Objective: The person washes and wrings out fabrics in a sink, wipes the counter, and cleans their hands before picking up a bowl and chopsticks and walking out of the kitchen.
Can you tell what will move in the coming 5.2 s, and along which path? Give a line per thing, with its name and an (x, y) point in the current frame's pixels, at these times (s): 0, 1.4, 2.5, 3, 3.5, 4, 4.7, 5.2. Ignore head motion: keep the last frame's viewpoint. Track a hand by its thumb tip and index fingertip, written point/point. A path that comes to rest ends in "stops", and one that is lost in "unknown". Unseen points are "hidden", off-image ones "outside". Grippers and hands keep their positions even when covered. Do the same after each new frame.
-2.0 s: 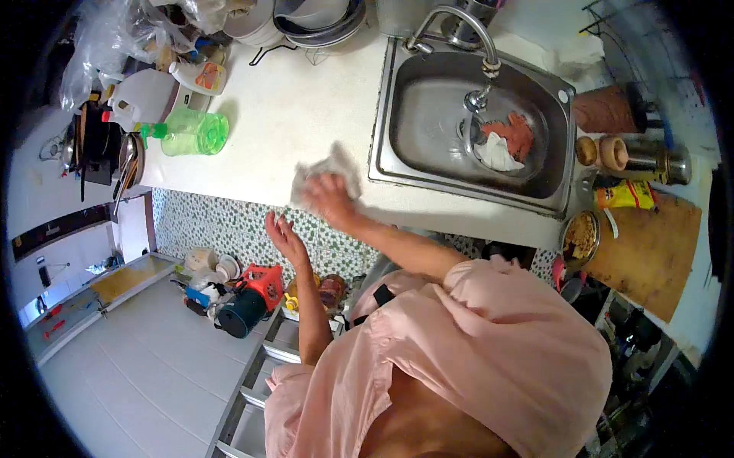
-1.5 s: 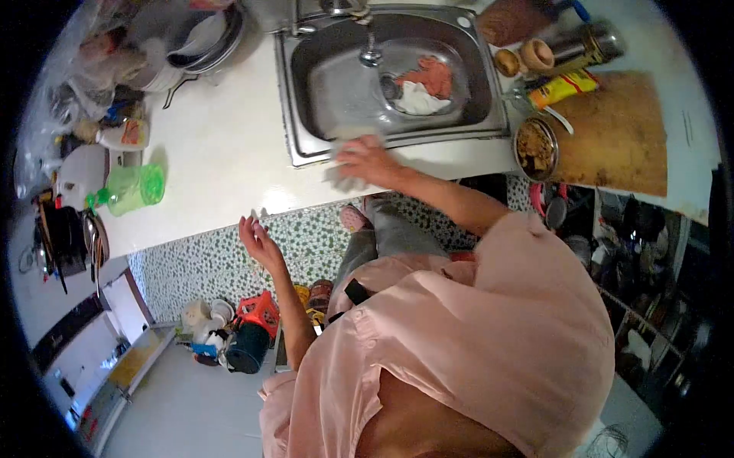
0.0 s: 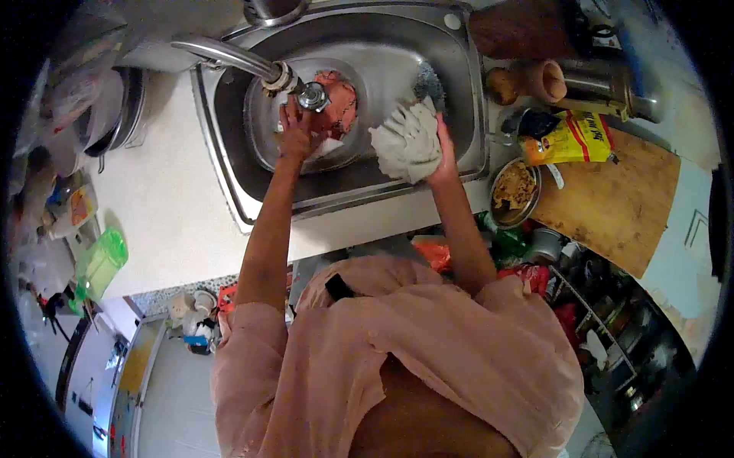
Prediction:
white cloth: (326, 147) (263, 174) (336, 110) (318, 105) (340, 113) (323, 104) hidden hidden
orange cloth with braided trim: (334, 103) (321, 143) (315, 143) stops
left hand: (322, 133)/(309, 106) (225, 152)/(241, 147) (327, 98)/(316, 88) (320, 94)/(311, 84) (332, 124)/(331, 108) (304, 89)/(308, 87) (316, 109)/(313, 88) (316, 98)/(312, 80)
right hand: (441, 116)/(415, 107) (333, 137)/(334, 127) (321, 93)/(307, 97) (321, 86)/(308, 91) (329, 86)/(316, 90) (326, 101)/(322, 104) (336, 80)/(311, 79) (322, 72)/(298, 75)

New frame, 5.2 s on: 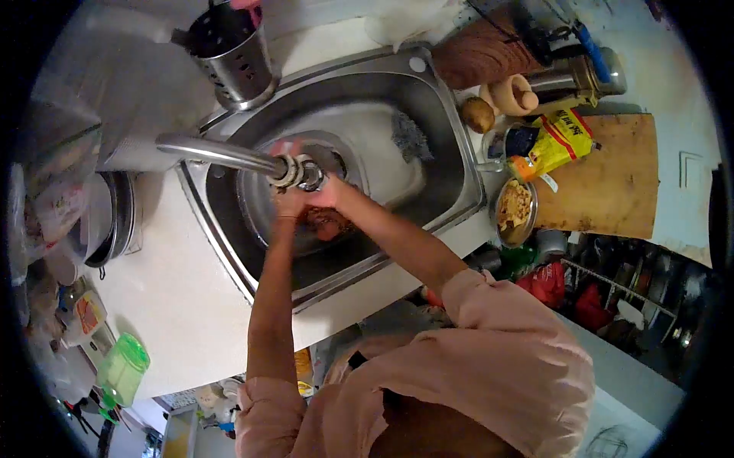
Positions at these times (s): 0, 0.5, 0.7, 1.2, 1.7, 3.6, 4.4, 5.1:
white cloth: hidden (338, 192) (346, 204) (364, 183) (393, 149) hidden hidden hidden
orange cloth with braided trim: (328, 222) (328, 222) (328, 222) (328, 222) (328, 222) (328, 222) (305, 200) (307, 197)
left hand: (307, 174)/(299, 157) (369, 211)/(372, 191) (392, 223)/(389, 206) (426, 192)/(409, 195) (426, 192)/(412, 167) unknown
right hand: (308, 147)/(284, 155) (364, 167)/(343, 182) (361, 186)/(348, 202) (373, 171)/(353, 175) (478, 180)/(457, 152) unknown

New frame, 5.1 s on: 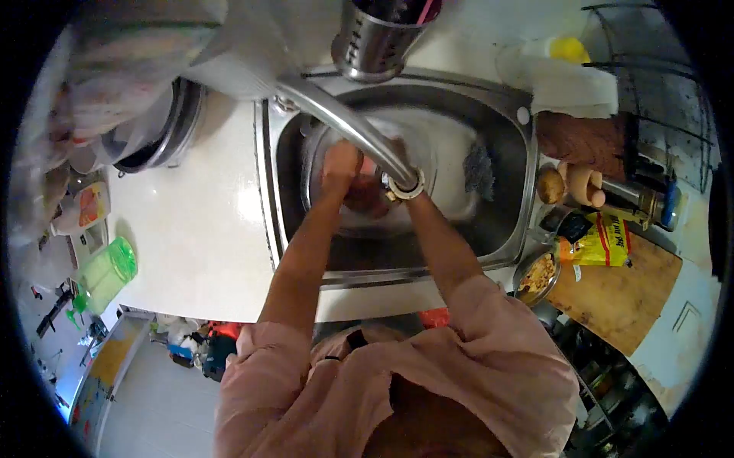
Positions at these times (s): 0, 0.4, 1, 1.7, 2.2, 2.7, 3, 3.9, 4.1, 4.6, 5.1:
orange cloth with braided trim: (366, 183) (365, 176) (370, 158) (379, 209) (369, 211) (367, 261) (356, 339) (371, 369) (412, 373) (445, 383) (469, 338)
left hand: (358, 158)/(353, 156) (355, 165)/(345, 147) (365, 170)/(353, 154) (389, 236)/(387, 221) (336, 176)/(344, 180) (359, 241)/(343, 215) (337, 282)/(359, 267) (322, 296)/(373, 271) (367, 395)/(413, 345) (473, 388)/(483, 380) (412, 310)/(450, 267)
right hand: (375, 155)/(377, 152) (358, 161)/(365, 152) (367, 168)/(385, 144) (393, 184)/(361, 183) (384, 194)/(364, 186) (382, 229)/(356, 220) (386, 313)/(353, 288) (380, 359)/(359, 316) (448, 278)/(401, 252) (508, 304)/(464, 288) (530, 296)/(494, 266)

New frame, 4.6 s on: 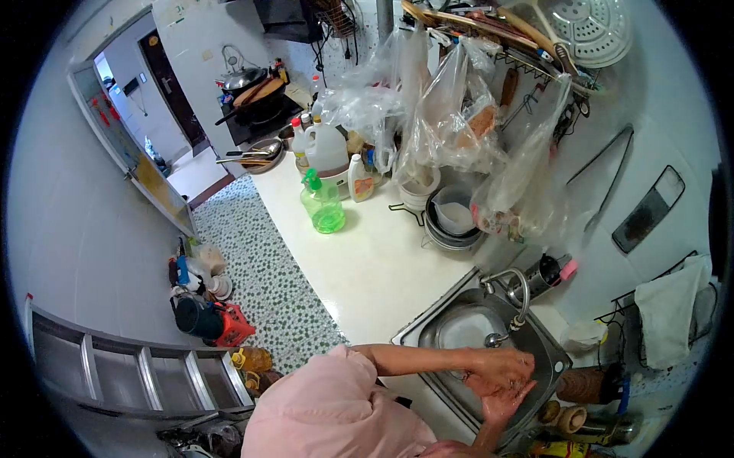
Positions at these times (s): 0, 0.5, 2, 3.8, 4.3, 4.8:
orange cloth with braided trim: (500, 378) (514, 370) (528, 376) (414, 435) (374, 445) (360, 443)
left hand: (512, 384)/(520, 376) (497, 354)/(513, 356) (551, 391)/(541, 386) (402, 411)/(417, 418) (390, 420)/(389, 425) (354, 429)/(362, 432)
right hand: (527, 382)/(515, 365) (542, 368)/(533, 354) (508, 377)/(515, 372) (444, 455)/(456, 433) outside outside/(369, 450)

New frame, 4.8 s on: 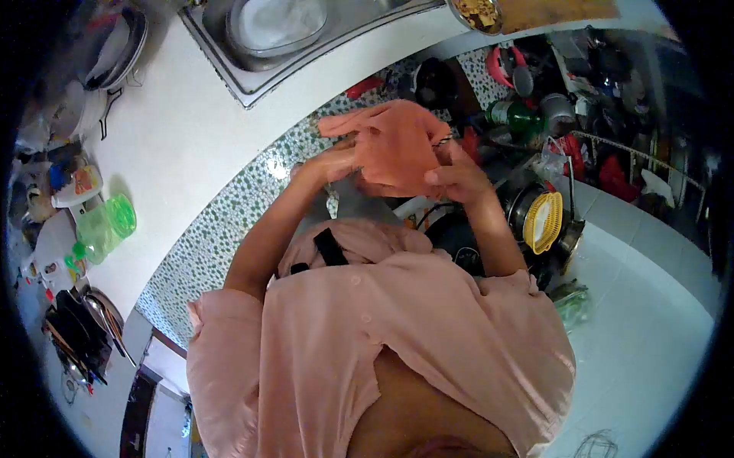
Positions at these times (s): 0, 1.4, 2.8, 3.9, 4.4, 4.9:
orange cloth with braided trim: (396, 145) (382, 40) (144, 148) (181, 148) (167, 106) (167, 106)
left hand: (372, 154)/(378, 144) (386, 59)/(385, 37) (125, 160)/(115, 157) (156, 165)/(143, 156) (163, 99)/(151, 86) (257, 29)/(247, 10)
right hand: (432, 170)/(409, 133) (395, 41)/(399, 20) (119, 158)/(106, 149) (172, 148)/(153, 141) (281, 24)/(289, 7) (298, 28)/(287, 16)

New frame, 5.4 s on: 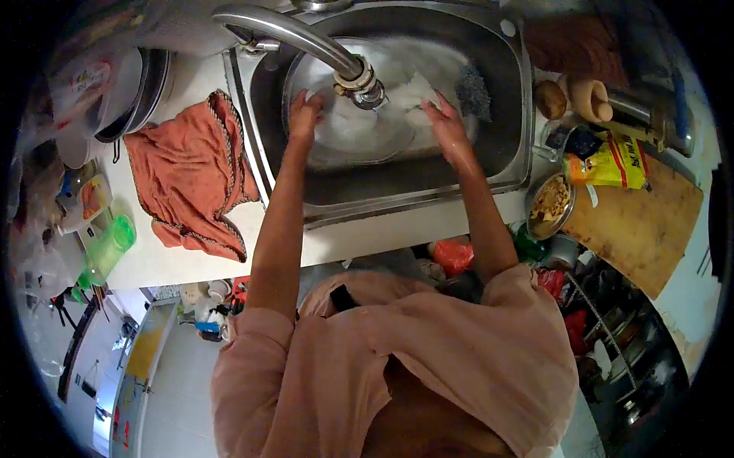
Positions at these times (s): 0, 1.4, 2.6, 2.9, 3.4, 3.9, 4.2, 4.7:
grey dishrag: (414, 97) (355, 105) (376, 105) (377, 108) (346, 84) (399, 157) (421, 166) (481, 193)
clear basin: (360, 112) (349, 102) stops
left hand: (318, 95)/(312, 88) (332, 92)/(328, 93) (366, 99)/(360, 96) (340, 98)/(338, 89) (286, 93)/(281, 77) (316, 78)/(280, 53) (375, 153)/(390, 133) (465, 243)/(498, 209)
right hand: (412, 109)/(412, 91) (382, 99)/(384, 92) (381, 97)/(372, 94) (391, 91)/(391, 88) (356, 69)/(338, 64) (411, 126)/(383, 128) (468, 151)/(427, 133) (511, 151)/(464, 132)

